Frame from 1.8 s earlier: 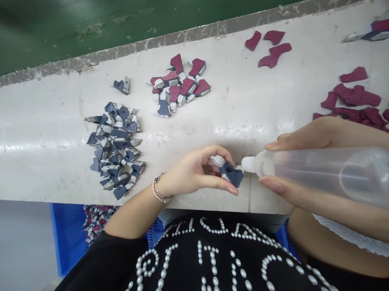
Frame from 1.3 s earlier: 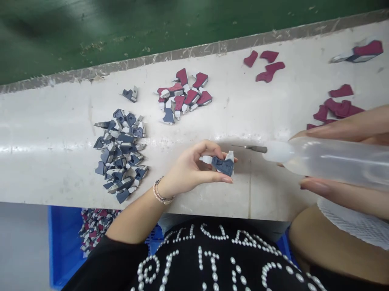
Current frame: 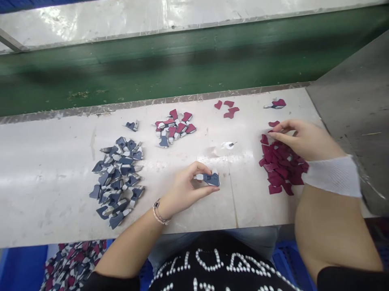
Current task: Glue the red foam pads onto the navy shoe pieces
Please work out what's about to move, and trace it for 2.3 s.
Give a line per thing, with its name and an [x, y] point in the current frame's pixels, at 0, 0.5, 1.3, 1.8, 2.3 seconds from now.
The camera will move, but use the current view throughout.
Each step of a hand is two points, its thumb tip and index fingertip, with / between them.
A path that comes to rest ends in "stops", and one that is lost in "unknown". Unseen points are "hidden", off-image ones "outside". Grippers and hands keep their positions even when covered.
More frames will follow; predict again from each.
red foam pad: [270, 136] [229, 182] [213, 182] [215, 177] [216, 181]
left hand: [221, 189]/[209, 176] [218, 183]/[208, 171] [216, 182]/[212, 174] [218, 185]/[214, 175] [222, 191]/[216, 179]
right hand: [267, 135]/[275, 137] [224, 187]/[226, 180] [216, 180]/[220, 184] [215, 174]/[221, 178] [215, 172]/[216, 180]

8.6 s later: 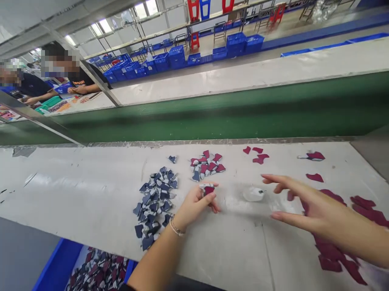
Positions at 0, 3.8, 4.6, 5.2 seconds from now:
clear plastic glue bottle: [253, 194] [262, 195] [301, 208] [292, 209]
navy and white shoe piece: [207, 190] [202, 172] stops
red foam pad: [209, 191] [202, 171] stops
navy and white shoe piece: hidden hidden [228, 214] [241, 216]
left hand: [216, 192]/[217, 189] [190, 193]/[190, 181] [237, 230]/[233, 202] [241, 225]/[237, 215]
right hand: [271, 213]/[260, 178] [257, 199]/[257, 183] [291, 213]/[284, 197] [273, 220]/[272, 203]

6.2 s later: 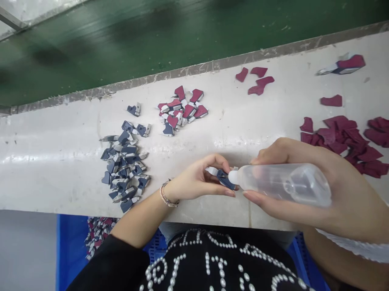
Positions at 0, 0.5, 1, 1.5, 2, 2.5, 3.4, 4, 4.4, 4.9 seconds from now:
clear plastic glue bottle: [283, 181] [282, 180] [280, 182] [281, 189] [295, 192] [303, 184] [285, 184] [263, 164] [252, 155] [243, 147]
navy and white shoe piece: [224, 178] [226, 178] [224, 176] [222, 174] [219, 171] [220, 175] [224, 180] [220, 177] [218, 177] [215, 172]
left hand: [236, 199]/[228, 174] [234, 197]/[228, 174] [234, 195]/[226, 172] [235, 194]/[225, 171] [227, 191]/[219, 168] [230, 195]/[221, 171] [231, 200]/[223, 177] [228, 196]/[219, 172] [227, 198]/[215, 172] [225, 185]/[211, 168]
right hand: [240, 189]/[260, 178] [243, 186]/[259, 176] [242, 189]/[262, 181] [239, 195]/[255, 184] [253, 202]/[270, 188] [261, 193]/[281, 183] [245, 185]/[264, 175] unknown

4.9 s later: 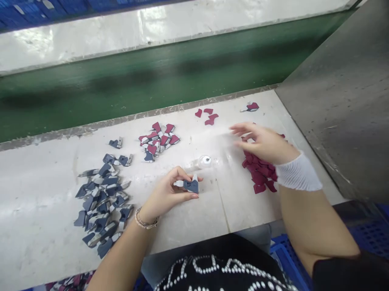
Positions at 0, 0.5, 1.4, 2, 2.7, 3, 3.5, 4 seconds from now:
navy and white shoe piece: [190, 186] [194, 192] [205, 198] [204, 198] [204, 194] [205, 195] [207, 201] [204, 202]
red foam pad: [247, 131] [251, 129] [223, 212] [206, 207] [207, 199] [207, 199] [211, 204] [207, 207]
left hand: [199, 194]/[187, 183] [202, 203]/[192, 190] [213, 206]/[203, 196] [212, 206]/[201, 201] [213, 204]/[204, 196] [213, 206]/[205, 198] [217, 211]/[208, 201] [214, 213]/[204, 206]
right hand: [232, 142]/[229, 132] [248, 126]/[251, 128] [222, 210]/[217, 209] [207, 206]/[209, 209] [206, 197]/[214, 199] [205, 197]/[216, 199] [204, 194]/[212, 202] [209, 205]/[203, 203]

